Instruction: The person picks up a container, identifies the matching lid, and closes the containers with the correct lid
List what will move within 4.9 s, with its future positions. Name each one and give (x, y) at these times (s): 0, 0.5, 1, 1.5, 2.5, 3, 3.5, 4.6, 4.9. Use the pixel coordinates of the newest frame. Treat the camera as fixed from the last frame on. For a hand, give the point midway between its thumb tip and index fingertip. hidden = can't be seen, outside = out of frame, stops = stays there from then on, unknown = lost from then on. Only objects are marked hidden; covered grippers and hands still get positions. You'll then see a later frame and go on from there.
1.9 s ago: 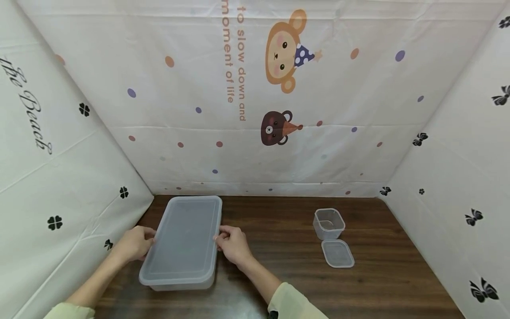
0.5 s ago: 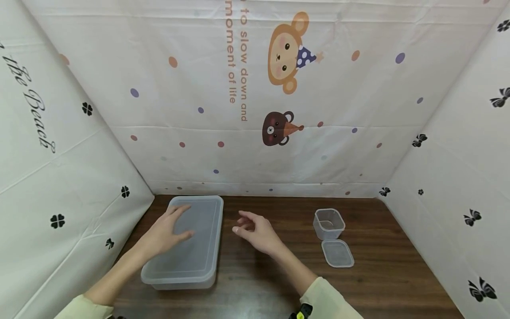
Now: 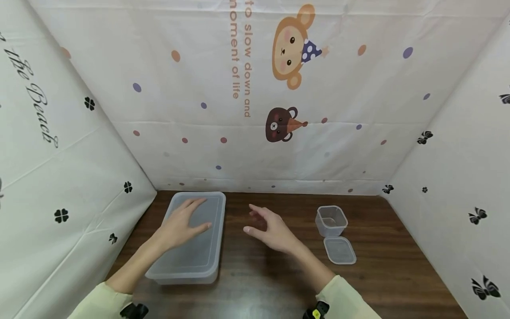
left hand: (208, 212) (227, 212) (241, 212) (247, 214) (261, 215) (264, 220) (270, 226) (286, 235) (291, 236)
right hand: (247, 218) (267, 219) (279, 219) (289, 219) (307, 220) (314, 222) (322, 227) (332, 235) (332, 238)

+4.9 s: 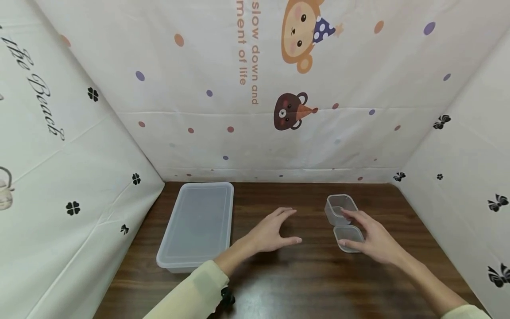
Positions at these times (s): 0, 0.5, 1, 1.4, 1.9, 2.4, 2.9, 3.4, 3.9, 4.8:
left hand: (301, 227) (315, 230) (330, 237) (342, 242) (345, 243) (346, 242) (345, 242) (346, 242) (345, 242) (340, 238)
right hand: (343, 229) (351, 236) (356, 238) (357, 240) (358, 240) (359, 241) (358, 242) (358, 244) (356, 245) (353, 243)

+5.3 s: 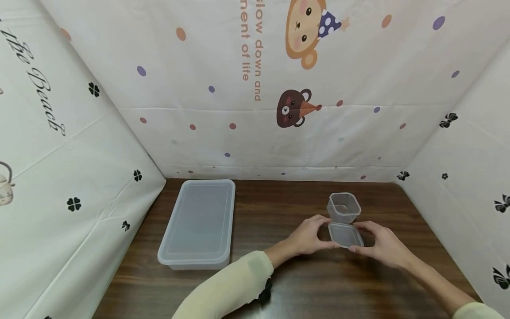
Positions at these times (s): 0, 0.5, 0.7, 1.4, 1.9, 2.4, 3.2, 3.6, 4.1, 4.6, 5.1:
small clear square plastic lid: (346, 236) (343, 234) (342, 233) (339, 232) (337, 229) (338, 225) (338, 218) (338, 218) (337, 216) (339, 216) (341, 210)
left hand: (339, 234) (336, 232) (334, 232) (329, 230) (328, 227) (327, 222) (327, 217) (326, 218) (325, 216) (329, 212) (331, 205)
right hand: (355, 238) (353, 236) (353, 236) (353, 235) (354, 233) (354, 230) (357, 224) (358, 224) (356, 221) (358, 216) (361, 209)

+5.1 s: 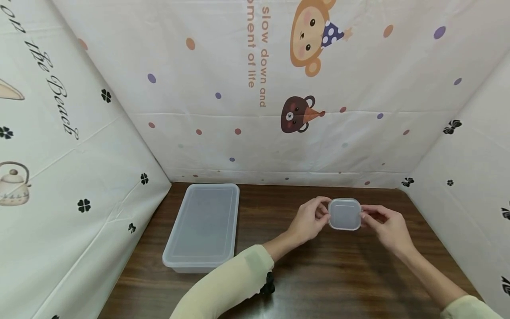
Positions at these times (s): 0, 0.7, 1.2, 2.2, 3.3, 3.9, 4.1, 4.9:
small clear square plastic lid: (345, 214) (349, 211) (351, 207) (352, 204) (351, 207) stops
left hand: (335, 210) (339, 207) (341, 203) (343, 200) (341, 205) stops
right hand: (365, 214) (370, 210) (371, 204) (370, 201) (368, 205) stops

